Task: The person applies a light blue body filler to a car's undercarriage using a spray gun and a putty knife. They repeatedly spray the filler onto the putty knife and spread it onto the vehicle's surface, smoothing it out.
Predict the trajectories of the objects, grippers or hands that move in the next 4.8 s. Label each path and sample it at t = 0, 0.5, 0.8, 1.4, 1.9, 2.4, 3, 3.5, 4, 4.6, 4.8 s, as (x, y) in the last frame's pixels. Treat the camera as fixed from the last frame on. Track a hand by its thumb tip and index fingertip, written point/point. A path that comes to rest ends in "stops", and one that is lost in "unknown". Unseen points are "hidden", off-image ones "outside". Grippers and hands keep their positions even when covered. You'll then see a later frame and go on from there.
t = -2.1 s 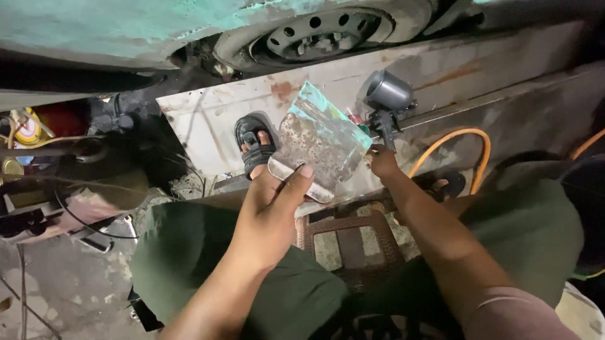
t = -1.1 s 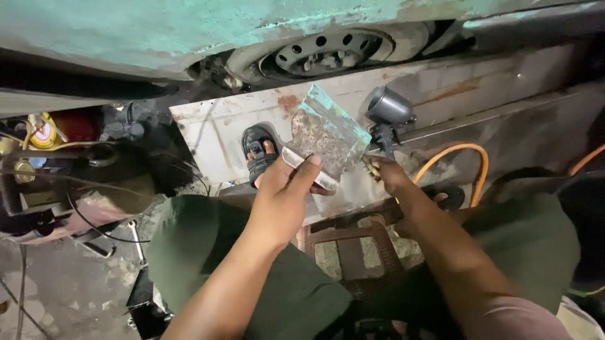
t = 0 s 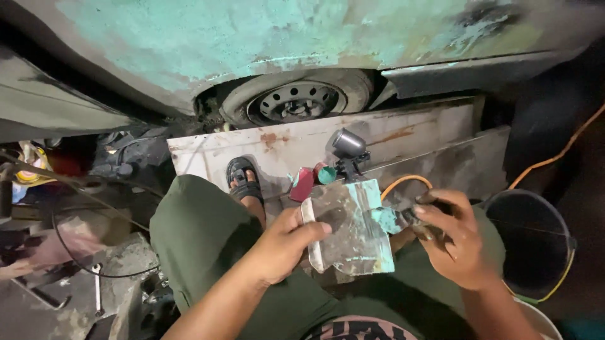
wide metal filler spreader: (348, 229) (339, 202) (342, 194) (341, 205) (344, 202) (346, 204) (335, 188) (343, 204) (347, 200) stops
narrow putty knife with wooden handle: (408, 219) (428, 209) (412, 213) (393, 209) (386, 199) (416, 206) (425, 202) (392, 201) (387, 200) (402, 204) (403, 207)
left hand: (329, 226)/(315, 235) (322, 206)/(301, 222) (328, 211)/(336, 207) (340, 224)/(333, 227) (343, 229)/(336, 224) (334, 211)/(319, 220) (319, 200)/(300, 221) (345, 223)/(331, 228) (343, 223)/(339, 220) (329, 206)/(332, 206) (327, 207)/(329, 205)
right hand: (418, 225)/(418, 213) (437, 223)/(434, 199) (427, 225)/(422, 207) (406, 220)/(401, 203) (398, 213)/(390, 197) (419, 214)/(421, 199) (430, 217)/(432, 197) (407, 215)/(402, 196) (401, 214)/(393, 194) (409, 212)/(411, 201) (414, 216)/(412, 217)

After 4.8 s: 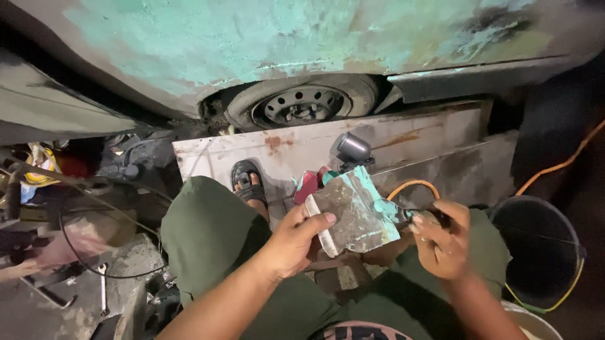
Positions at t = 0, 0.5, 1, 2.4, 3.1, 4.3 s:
wide metal filler spreader: (352, 212) (331, 184) (341, 199) (351, 205) (353, 209) (344, 194)
narrow putty knife with wooden handle: (406, 216) (430, 214) (394, 207) (403, 208) (392, 206) (399, 213)
left hand: (330, 215)/(332, 213) (323, 205)/(299, 226) (336, 218)/(336, 214) (348, 222)/(336, 227) (348, 229)/(349, 219) (337, 213)/(326, 223)
right hand: (417, 226)/(416, 227) (444, 225)/(440, 210) (408, 219)/(402, 202) (418, 220)/(412, 204) (407, 217)/(398, 201) (415, 224)/(407, 208)

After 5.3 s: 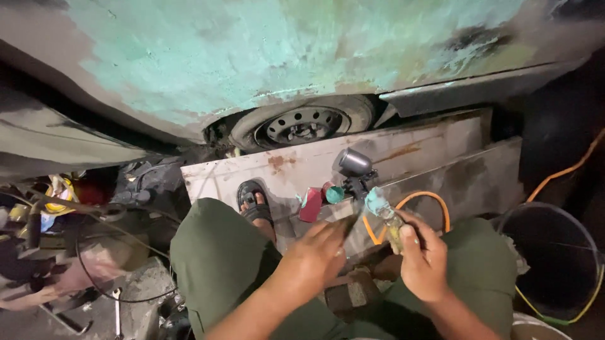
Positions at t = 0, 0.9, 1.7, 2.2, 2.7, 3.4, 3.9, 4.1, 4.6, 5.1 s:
wide metal filler spreader: (347, 227) (184, 144) (126, 108) (186, 146) (167, 141) (176, 119) (299, 225) (318, 244) (307, 225) (320, 241)
narrow putty knife with wooden handle: (390, 220) (410, 201) (411, 210) (412, 205) (341, 180) (338, 184) (371, 218) (375, 228) (390, 222) (369, 233)
left hand: (339, 255)/(354, 220) (176, 149)/(186, 150) (114, 119)/(125, 121) (182, 147)/(189, 148) (166, 150)/(179, 150) (164, 134)/(170, 138) (281, 233)/(263, 249) (296, 247)/(291, 254) (298, 245)/(309, 274) (322, 261)/(315, 257)
right hand: (406, 230)/(398, 215) (424, 210)/(414, 191) (423, 220)/(413, 207) (427, 218)/(416, 201) (344, 200)/(349, 177) (344, 205)/(342, 185) (372, 230)/(372, 210) (372, 232)/(370, 216) (401, 234)/(390, 215) (380, 240)/(367, 226)

